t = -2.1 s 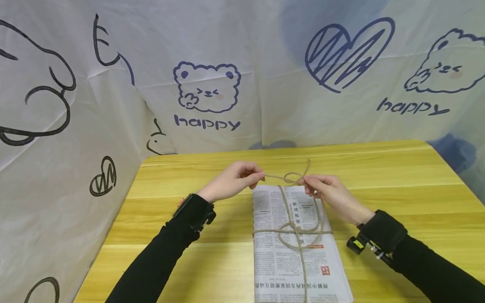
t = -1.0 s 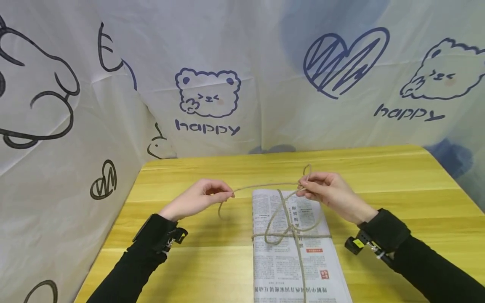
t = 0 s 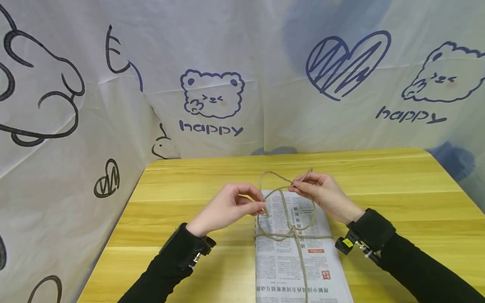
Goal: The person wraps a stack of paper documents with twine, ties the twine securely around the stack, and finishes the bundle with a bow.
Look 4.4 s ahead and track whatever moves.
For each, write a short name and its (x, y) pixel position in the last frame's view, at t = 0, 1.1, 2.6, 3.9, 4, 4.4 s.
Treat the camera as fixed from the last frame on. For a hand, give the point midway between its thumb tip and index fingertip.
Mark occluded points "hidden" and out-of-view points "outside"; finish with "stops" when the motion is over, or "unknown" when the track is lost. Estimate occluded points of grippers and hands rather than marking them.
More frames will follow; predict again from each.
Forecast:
left hand: (261, 204) (256, 191) (212, 194) (218, 189) (234, 194) (266, 246)
right hand: (289, 183) (299, 191) (308, 187) (328, 208) (321, 212) (303, 237)

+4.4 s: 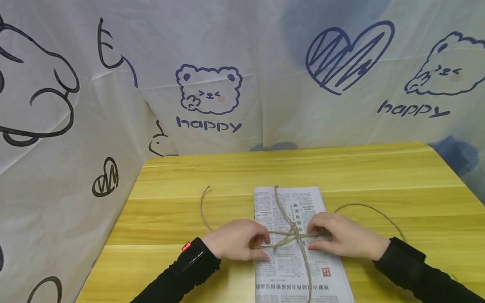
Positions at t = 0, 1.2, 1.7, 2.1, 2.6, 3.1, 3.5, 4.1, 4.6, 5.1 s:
brown twine: (294, 232) (292, 226) (292, 227) (287, 227) (287, 227) (283, 223) (280, 225) (281, 226) (281, 225) (282, 220)
stack of folded newspapers: (298, 245) (298, 245) (298, 245) (298, 245) (298, 245) (295, 244) (292, 246) (288, 246) (287, 245) (293, 239)
left hand: (266, 245) (252, 221) (231, 225) (240, 222) (269, 225) (263, 218) (255, 222) (248, 223) (251, 225) (253, 226)
right hand: (303, 235) (321, 223) (337, 224) (325, 224) (306, 221) (306, 216) (310, 224) (317, 221) (314, 223) (315, 216)

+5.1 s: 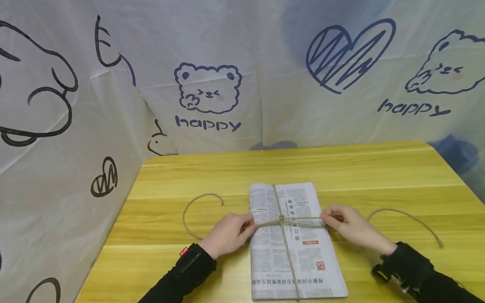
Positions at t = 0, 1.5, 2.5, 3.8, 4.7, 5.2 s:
left hand: (253, 225) (270, 195) (271, 186) (256, 220) (253, 219) (242, 220)
right hand: (315, 216) (307, 222) (307, 222) (312, 224) (316, 224) (324, 221)

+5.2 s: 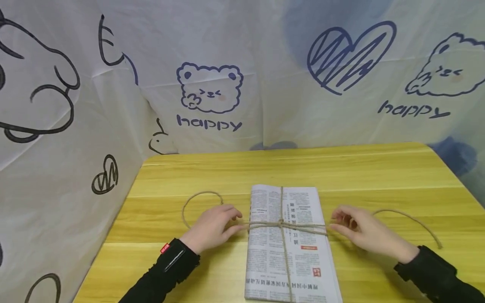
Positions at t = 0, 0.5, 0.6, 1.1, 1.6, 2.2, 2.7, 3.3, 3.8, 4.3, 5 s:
left hand: (242, 220) (242, 226) (244, 225) (248, 225) (262, 206) (261, 206) (259, 200) (262, 197) (262, 201) stops
right hand: (324, 222) (328, 224) (328, 224) (328, 228) (332, 232) (346, 246) (345, 232) (349, 220) (339, 187) (317, 167) (269, 181)

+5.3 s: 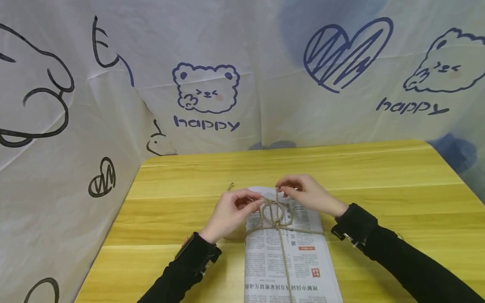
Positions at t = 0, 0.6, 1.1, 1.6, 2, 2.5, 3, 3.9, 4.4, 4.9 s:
left hand: (260, 199) (265, 193) (256, 195) (259, 196) (235, 190) (233, 213) (268, 235) (258, 197) (262, 216) (296, 261)
right hand: (275, 186) (272, 197) (279, 197) (280, 197) (280, 195) stops

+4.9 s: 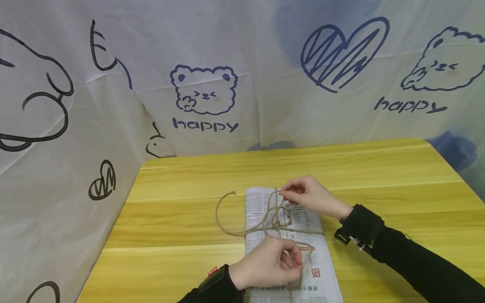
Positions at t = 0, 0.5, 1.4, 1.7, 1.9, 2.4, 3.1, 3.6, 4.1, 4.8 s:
left hand: (296, 261) (308, 270) (302, 290) (290, 273) (268, 233) (268, 196) (265, 192) (263, 191) (259, 187) (257, 189)
right hand: (278, 192) (279, 193) (276, 189) (276, 190) (277, 190) (276, 192) (275, 211) (266, 235) (268, 243) (289, 257)

